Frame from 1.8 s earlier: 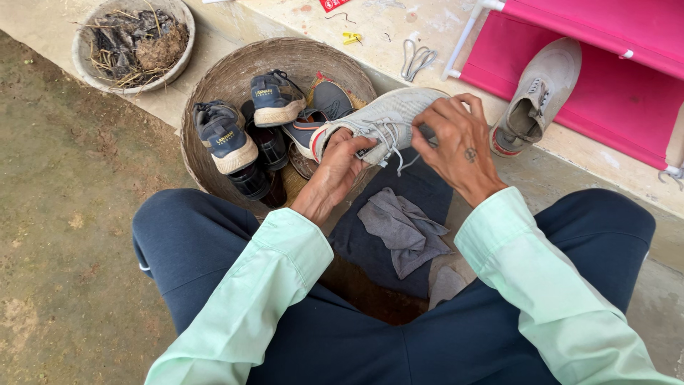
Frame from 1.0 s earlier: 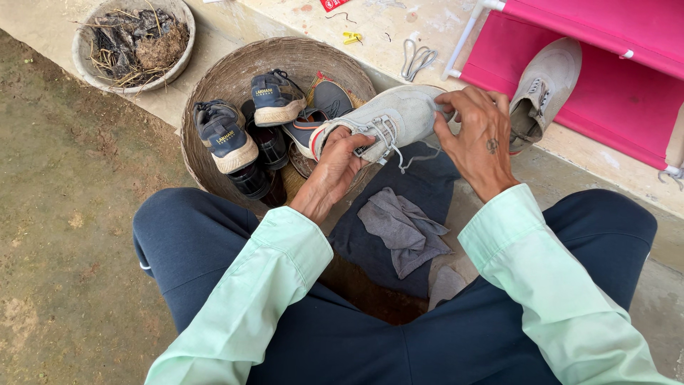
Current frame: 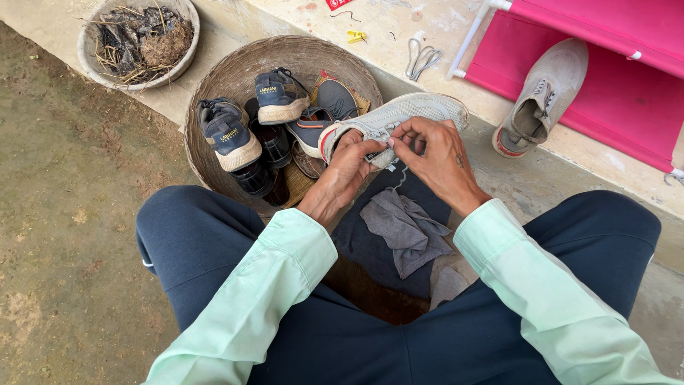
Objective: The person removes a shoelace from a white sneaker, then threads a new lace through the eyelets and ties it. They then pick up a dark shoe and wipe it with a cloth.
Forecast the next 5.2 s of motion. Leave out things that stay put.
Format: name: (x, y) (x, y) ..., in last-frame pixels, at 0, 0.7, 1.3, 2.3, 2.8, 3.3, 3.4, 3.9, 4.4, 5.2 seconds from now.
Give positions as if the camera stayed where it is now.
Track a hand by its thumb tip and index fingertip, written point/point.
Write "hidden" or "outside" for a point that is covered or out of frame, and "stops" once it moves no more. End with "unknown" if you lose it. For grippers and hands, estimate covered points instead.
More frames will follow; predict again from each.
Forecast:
white shoelace: (391, 141) (402, 136) (404, 137) (401, 136) (404, 139) (402, 139) (401, 139) (402, 141) (402, 145) (403, 151)
right hand: (391, 145)/(396, 142) (403, 147)/(412, 137) (401, 144)/(410, 130) (414, 136)/(424, 131) (422, 139)/(434, 138) (407, 139)/(417, 136) (405, 140)/(415, 132) (405, 141)/(413, 139) (400, 143)/(406, 134) (407, 141)/(414, 132)

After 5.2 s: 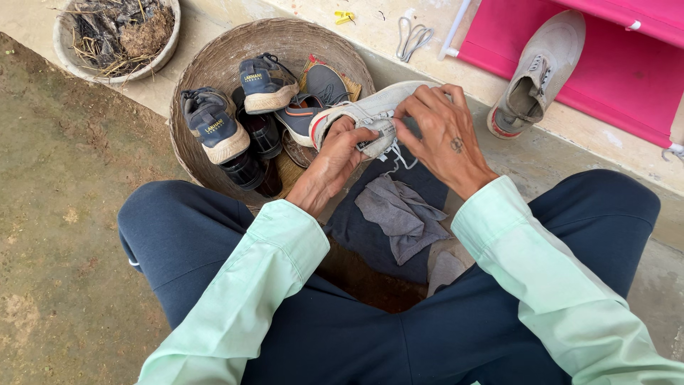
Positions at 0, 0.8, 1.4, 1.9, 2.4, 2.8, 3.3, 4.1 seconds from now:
white sneaker with red heel stripe: (382, 114) (385, 117) (385, 117) (381, 115) (377, 113) (375, 112) (376, 113) (387, 139)
white shoelace: (392, 136) (391, 138) (392, 137) (386, 136) (386, 134) (387, 136) (391, 144) (402, 155)
left hand: (375, 133)/(383, 114) (378, 135)/(386, 118) (378, 135)/(386, 119) (375, 133)/(383, 118) (370, 131)/(377, 116) (367, 129)/(374, 114) (364, 129)/(372, 113) (377, 147)/(386, 136)
right hand: (397, 125)/(403, 116) (392, 129)/(399, 122) (393, 127)/(399, 122) (388, 127)/(394, 115) (390, 127)/(401, 116) (400, 123)/(407, 122) (469, 65)/(455, 71) (493, 57)/(474, 64)

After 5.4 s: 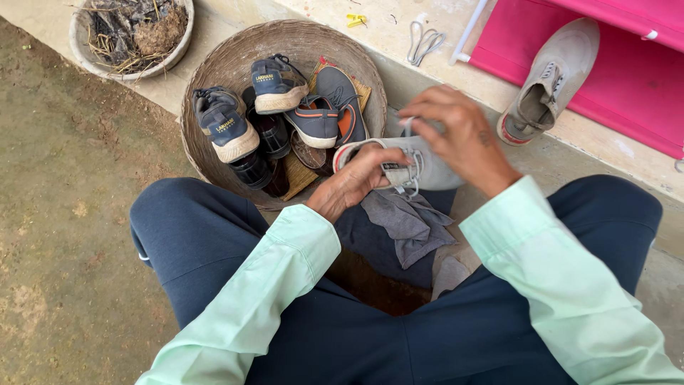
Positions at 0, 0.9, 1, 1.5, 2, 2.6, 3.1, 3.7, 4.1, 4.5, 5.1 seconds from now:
white sneaker with red heel stripe: (402, 163) (394, 138) (394, 137) (396, 127) (392, 134) (392, 131) stops
white shoelace: (411, 164) (399, 154) (399, 152) (403, 138) (402, 142) (404, 135) (404, 130) (400, 132) (397, 137) stops
left hand: (404, 160)/(414, 157) (392, 162)/(396, 140) (391, 163)/(394, 140) (391, 154)/(391, 124) (391, 160)/(390, 132) (389, 157)/(389, 131) stops
right hand: (411, 125)/(403, 116) (408, 156)/(412, 153) (408, 154)/(411, 149) (411, 136)/(427, 136) (408, 126)/(423, 117) (419, 127)/(413, 116) (421, 133)/(431, 132) (418, 119)/(417, 122) (404, 160)/(409, 146) (410, 154)/(413, 146) (410, 127)/(404, 132)

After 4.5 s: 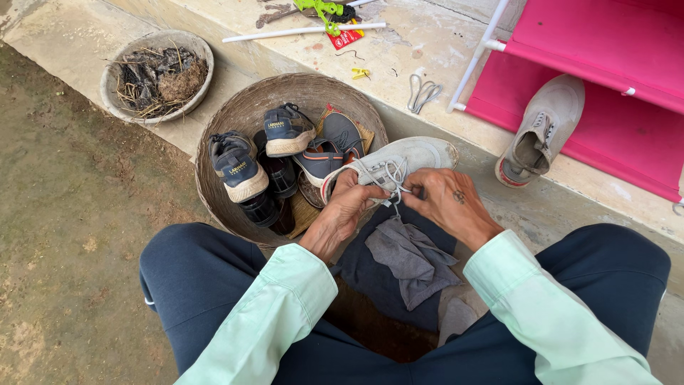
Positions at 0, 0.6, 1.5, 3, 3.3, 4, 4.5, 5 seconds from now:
white sneaker with red heel stripe: (389, 170) (387, 170) (389, 170) (404, 207) (400, 204) (394, 183) (391, 171) (391, 175)
white shoelace: (393, 181) (396, 179) (401, 176) (407, 209) (408, 215) (403, 187) (406, 180) (405, 180)
left hand: (386, 195)/(385, 169) (387, 194)/(387, 171) (386, 194)/(384, 168) (400, 220)/(405, 200) (398, 217)/(400, 200) (389, 195)/(395, 181) (382, 186)/(389, 170) (385, 189)/(393, 171)
right hand: (408, 196)/(410, 188) (407, 170)/(401, 174) (440, 138)/(440, 138) (412, 200)/(428, 201) (407, 213)/(416, 218) (410, 184)/(418, 180) (430, 170)/(436, 166) (417, 173)/(417, 165)

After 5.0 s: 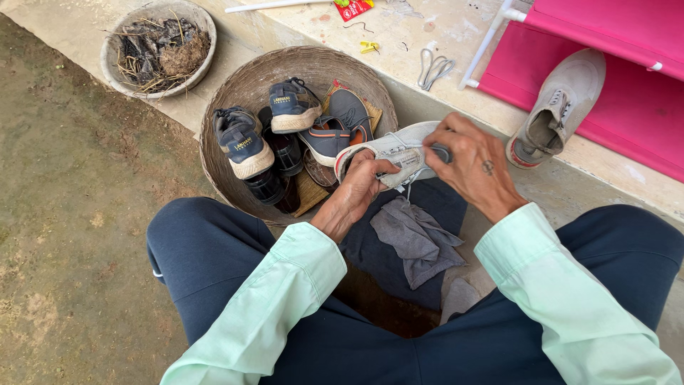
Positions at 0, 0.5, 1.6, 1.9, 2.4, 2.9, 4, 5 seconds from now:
white shoelace: (417, 158) (413, 159) (417, 168) (422, 173) (424, 176) (427, 179) (434, 187) (421, 151)
right hand: (429, 151)/(430, 143) (423, 157)/(422, 144) (421, 156)/(423, 141) (441, 143)/(444, 137) (437, 148)/(440, 141) (435, 145)/(437, 140) (458, 121)/(460, 118) (472, 107)/(454, 124)

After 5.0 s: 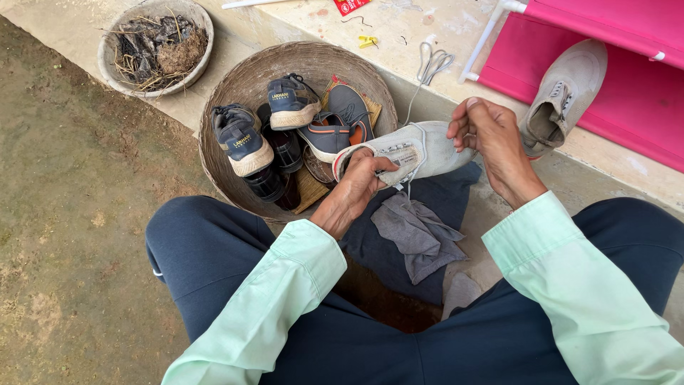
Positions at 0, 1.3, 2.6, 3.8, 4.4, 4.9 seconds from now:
white sneaker with red heel stripe: (405, 152) (391, 134) (384, 125) (391, 126) stops
white shoelace: (422, 147) (406, 142) (393, 145) (398, 154) stops
left hand: (394, 167)/(402, 152) (381, 150)/(386, 136) (371, 141)/(376, 131) (375, 143)/(381, 130) stops
right hand: (473, 101)/(455, 119) (433, 132)/(438, 121) (408, 217)/(405, 207) (403, 193)/(400, 188) (401, 166)/(401, 165) (404, 159)/(407, 157)

